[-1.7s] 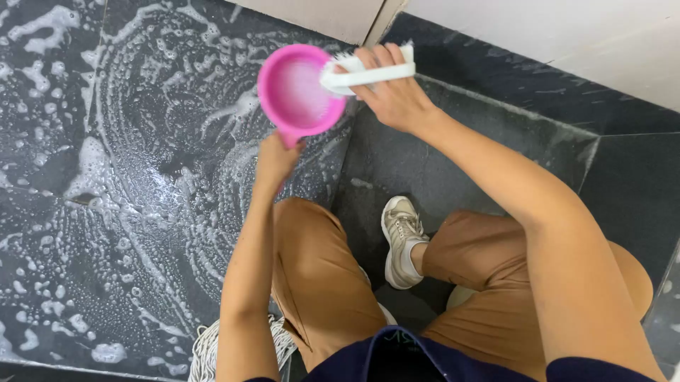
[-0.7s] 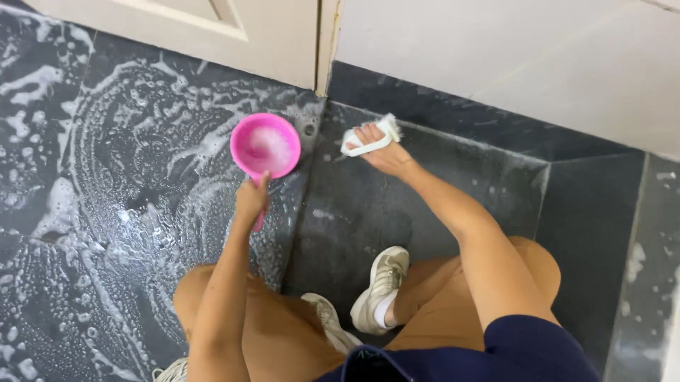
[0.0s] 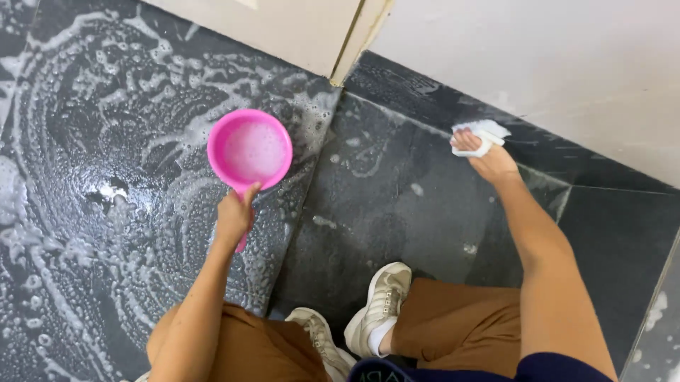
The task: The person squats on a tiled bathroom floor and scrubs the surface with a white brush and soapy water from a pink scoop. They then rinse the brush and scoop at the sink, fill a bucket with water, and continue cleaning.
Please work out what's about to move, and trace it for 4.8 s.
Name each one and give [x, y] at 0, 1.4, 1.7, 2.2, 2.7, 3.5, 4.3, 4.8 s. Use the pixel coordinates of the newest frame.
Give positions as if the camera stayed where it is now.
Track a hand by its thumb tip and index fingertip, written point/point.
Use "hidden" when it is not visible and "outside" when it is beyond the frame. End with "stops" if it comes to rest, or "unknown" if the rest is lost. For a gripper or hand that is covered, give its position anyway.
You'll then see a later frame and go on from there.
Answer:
pink plastic scoop: [250, 151] [288, 122] [283, 122] [266, 126] [278, 128] [282, 123] [282, 115] [284, 109]
white scrub brush: [478, 137] [496, 133] [517, 144] [286, 122] [383, 184] [364, 132] [342, 148] [493, 224]
left hand: [259, 182]/[252, 207] [296, 156]/[281, 178] [297, 156]/[283, 182] [283, 162]/[270, 181] [290, 159]/[278, 183] [292, 155]/[282, 175] [289, 148]/[276, 172] [286, 143]/[274, 164]
right hand: [464, 149]/[447, 131] [494, 149]/[468, 137] [511, 163]/[485, 147] [274, 145]/[266, 129] [379, 182]/[386, 170] [356, 136]/[362, 125] [332, 151]/[337, 132] [454, 186]/[456, 178]

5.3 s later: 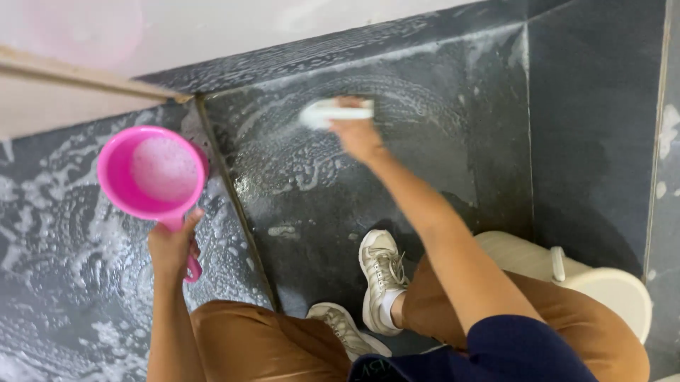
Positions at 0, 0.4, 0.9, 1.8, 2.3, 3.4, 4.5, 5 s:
pink plastic scoop: [152, 174] [281, 141] [360, 97] [368, 100] [391, 100] [400, 107] [467, 83] [468, 88]
white scrub brush: [336, 112] [486, 124] [478, 127] [522, 99] [458, 107] [482, 146] [487, 160] [487, 160]
cream plastic bucket: [579, 292] [579, 292] [579, 292] [579, 292] [579, 292] [579, 292] [567, 329] [501, 375]
left hand: [196, 211]/[190, 230] [295, 194]/[287, 195] [368, 138]/[342, 151] [383, 143]/[357, 147] [401, 141]/[376, 141] [392, 145]/[369, 128] [449, 119]/[428, 107] [449, 122]/[427, 104]
right hand: [331, 122]/[325, 110] [475, 127]/[495, 107] [473, 141]/[468, 118] [495, 107]/[507, 89] [439, 119]/[449, 96] [467, 158]/[464, 134] [499, 330]/[504, 337] outside

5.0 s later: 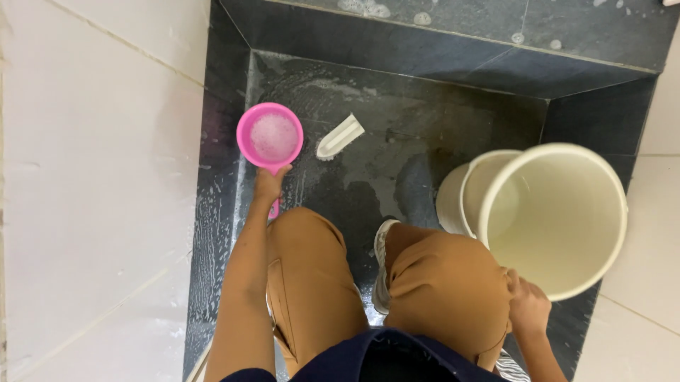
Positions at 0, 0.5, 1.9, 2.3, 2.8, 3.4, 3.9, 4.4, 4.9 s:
pink plastic scoop: [270, 136] [272, 136] [264, 151] [257, 150] [298, 119] [302, 117] [305, 116] [301, 109] [307, 108]
white scrub brush: [340, 138] [340, 138] [309, 141] [260, 142] [289, 123] outside outside outside [574, 4]
cream plastic bucket: [542, 218] [552, 251] stops
left hand: [290, 165]/[272, 170] [291, 166]/[274, 175] [281, 182]/[263, 186] [275, 179]/[256, 185] [316, 150]/[293, 156] [319, 149]/[305, 152] [322, 146]/[312, 152] [317, 141]/[306, 145] [322, 139]/[310, 146]
right hand: [510, 288]/[509, 278] [521, 330]/[526, 307] [317, 144]/[319, 135] [252, 161]/[237, 153] [312, 135]/[288, 99] [349, 13]/outside [312, 15]/outside [480, 33]/[502, 0] [535, 15]/[568, 3]

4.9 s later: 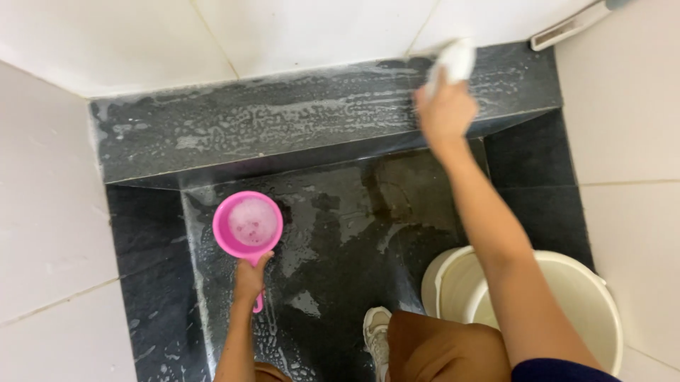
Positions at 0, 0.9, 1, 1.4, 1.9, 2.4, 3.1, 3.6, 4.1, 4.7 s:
pink plastic scoop: [248, 225] [245, 227] [244, 225] [243, 224] [240, 251] [245, 254] [251, 247] [228, 256] [211, 258] [209, 257]
white scrub brush: [450, 69] [482, 83] [378, 93] [139, 151] [377, 89] [240, 185] [357, 177] [318, 260] [292, 317] [298, 243]
left hand: [271, 251]/[263, 258] [266, 253]/[256, 252] [267, 252]/[257, 251] [269, 245]/[253, 248] [257, 283]/[237, 286] [263, 284]/[242, 295] [262, 275]/[250, 281] [243, 282]/[230, 294] [227, 278]/[222, 284] [228, 277]/[224, 291]
right hand: [421, 85]/[445, 68] [450, 113]/[482, 83] [360, 131]/[375, 89] [177, 177]/[137, 154] [375, 123]/[375, 86] [259, 189]/[240, 187] [368, 197]/[350, 170] [341, 259]/[338, 254] [312, 304]/[309, 303] [309, 257]/[313, 241]

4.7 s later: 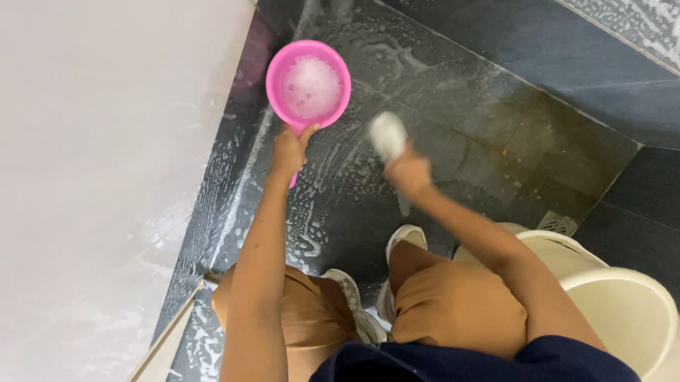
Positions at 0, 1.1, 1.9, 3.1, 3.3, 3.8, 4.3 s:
pink plastic scoop: [308, 85] [323, 117] outside outside outside outside outside
white scrub brush: [390, 138] [447, 112] outside outside hidden hidden outside
left hand: [318, 123]/[298, 134] [337, 166]/[307, 170] outside outside outside outside outside
right hand: [392, 159]/[407, 147] [455, 155]/[452, 98] outside unknown

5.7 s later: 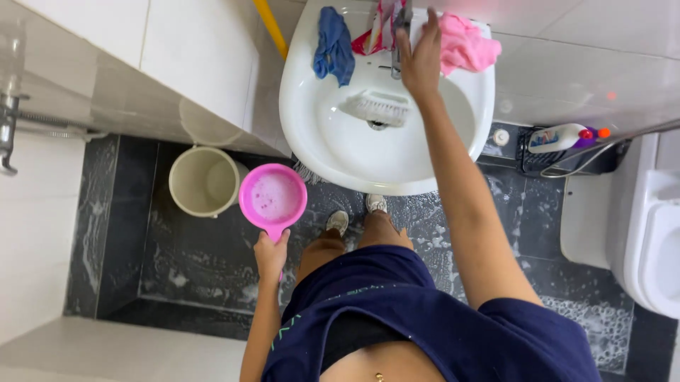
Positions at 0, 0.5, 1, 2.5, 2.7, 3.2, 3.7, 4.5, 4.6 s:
pink plastic scoop: [273, 197] [260, 220] [252, 234] [239, 255] [237, 256] [237, 258] [238, 260] [240, 209] [249, 188]
chrome faucet lever: [402, 23] [402, 41] [403, 58] hidden hidden hidden hidden hidden hidden
left hand: [287, 230]/[274, 236] [289, 244]/[281, 254] [282, 253]/[277, 264] [272, 270]/[270, 280] [271, 272]/[269, 282] [270, 272]/[268, 283] [271, 276]/[268, 287] [274, 244]/[270, 256] [280, 232]/[277, 242]

